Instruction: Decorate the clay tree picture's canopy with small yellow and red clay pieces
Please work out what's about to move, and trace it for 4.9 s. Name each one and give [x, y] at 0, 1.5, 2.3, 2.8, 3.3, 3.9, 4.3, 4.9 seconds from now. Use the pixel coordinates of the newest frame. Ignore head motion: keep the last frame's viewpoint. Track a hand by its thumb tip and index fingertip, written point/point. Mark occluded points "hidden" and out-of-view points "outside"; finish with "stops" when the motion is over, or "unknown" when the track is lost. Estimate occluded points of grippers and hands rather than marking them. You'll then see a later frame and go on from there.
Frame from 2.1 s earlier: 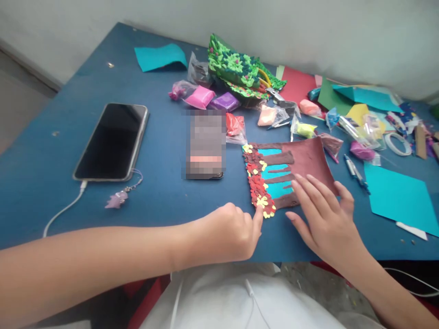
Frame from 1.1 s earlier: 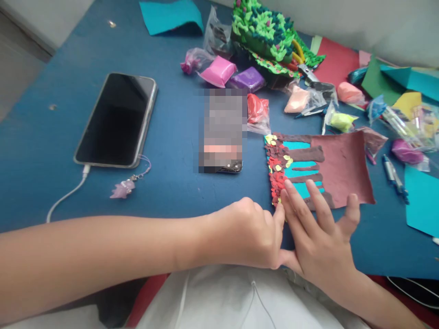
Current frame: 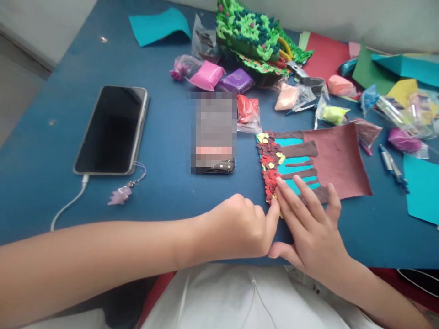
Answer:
clay tree picture: [312, 166] [312, 166] [319, 176] [304, 180] [301, 188] [299, 187] [299, 185] [303, 189]
left hand: [285, 236]/[276, 201] [269, 219]/[278, 202] [279, 208]/[278, 192] [283, 231]/[292, 213] [290, 220]/[282, 208] [299, 252]/[301, 234] [300, 252]/[296, 246] [292, 248]/[294, 243]
right hand: [271, 254]/[270, 195] [287, 230]/[286, 191] [335, 230]/[349, 201] [298, 297]/[295, 234] [333, 271]/[330, 238] [314, 280]/[328, 239] [345, 272]/[341, 225] [359, 271]/[356, 223]

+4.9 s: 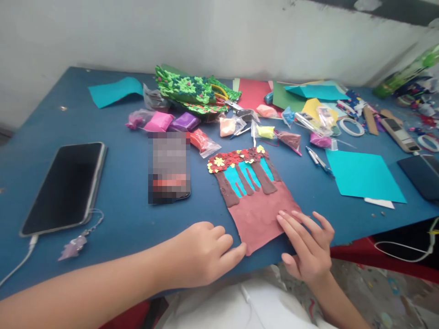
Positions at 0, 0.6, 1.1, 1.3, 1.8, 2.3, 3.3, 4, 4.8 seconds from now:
clay tree picture: [254, 196] [252, 200] [253, 208] [251, 205] [245, 198] stops
yellow clay lump: hidden hidden hidden hidden [242, 190] [248, 205] [254, 217] [258, 208] [250, 199]
left hand: [234, 251]/[242, 247] [230, 256]/[240, 250] [206, 228]/[226, 227] [216, 214]/[222, 227] [242, 180]/[247, 201] [242, 200]/[244, 211] [247, 210]/[253, 218] [247, 207]/[257, 207] [250, 202]/[259, 201]
right hand: [286, 254]/[278, 214] [280, 250]/[275, 221] [252, 159]/[263, 166] [258, 163]/[275, 183] [286, 182]/[280, 194] [274, 194]/[273, 201] [261, 209]/[258, 212] [268, 209]/[264, 210] [276, 207]/[256, 202]

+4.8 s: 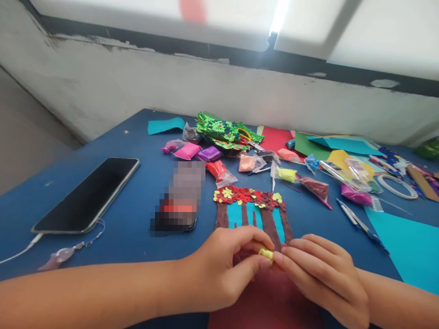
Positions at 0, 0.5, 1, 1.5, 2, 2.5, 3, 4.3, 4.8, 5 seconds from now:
yellow clay lump: [266, 254] [266, 264] [260, 245] [265, 273] hidden hidden hidden hidden [248, 264] [247, 262]
tiny yellow clay piece: hidden hidden hidden hidden hidden [281, 260] [285, 267] hidden [272, 256] [269, 253]
left hand: [266, 259]/[278, 260] [273, 272]/[276, 273] [264, 249]/[272, 258] [254, 269]/[267, 286] [246, 288]/[241, 296] [246, 290]/[244, 296] [249, 294]/[244, 300] [276, 303]/[281, 296] [260, 254]/[267, 261] [258, 253]/[266, 260]
right hand: [303, 278]/[274, 261] [303, 288]/[275, 271] [291, 254]/[284, 256] [292, 240]/[277, 237] [282, 253]/[285, 258] [278, 262]/[292, 277] [278, 274]/[281, 251] [280, 295]/[291, 281] [284, 269]/[275, 263] [280, 262]/[271, 256]

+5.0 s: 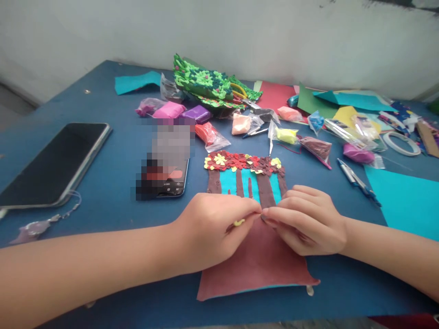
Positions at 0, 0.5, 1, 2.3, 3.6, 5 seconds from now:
yellow clay lump: [239, 222] [240, 224] hidden hidden hidden [270, 233]
tiny yellow clay piece: [262, 213] [263, 215] [266, 160] [260, 161] hidden hidden
left hand: [250, 213]/[259, 219] [249, 214]/[260, 219] [254, 231]/[243, 244] [247, 232]/[237, 248] [248, 231]/[237, 248] [261, 234]/[273, 248]
right hand: [274, 220]/[265, 215] [273, 218]/[265, 215] [271, 162]/[268, 163] [263, 161]/[261, 165] [274, 164]/[260, 164] [282, 236]/[282, 225]

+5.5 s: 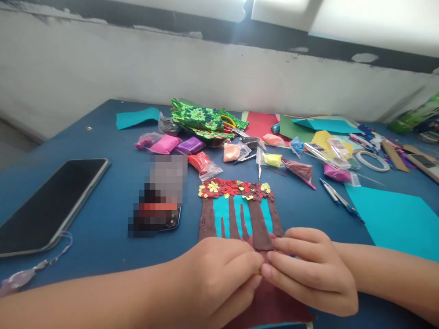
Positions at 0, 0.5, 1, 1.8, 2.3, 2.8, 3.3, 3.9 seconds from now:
clay tree picture: [244, 239] [244, 239] [244, 239] [244, 239] [244, 241] [238, 239] [232, 237] [232, 237]
yellow clay lump: [260, 271] [257, 299] hidden hidden hidden hidden hidden hidden
tiny yellow clay piece: hidden hidden hidden [256, 205] [256, 178] [267, 204] [269, 207] hidden
left hand: [257, 276]/[264, 281] [254, 288]/[236, 315] [256, 306]/[234, 318] [247, 298]/[234, 315] [254, 327]/outside unknown
right hand: [281, 277]/[263, 273] [282, 242]/[277, 246] [267, 240]/[273, 248] [279, 253]/[257, 208] [293, 196]/[258, 182] [299, 222]/[269, 209] [302, 217]/[273, 212] [306, 220]/[270, 207]

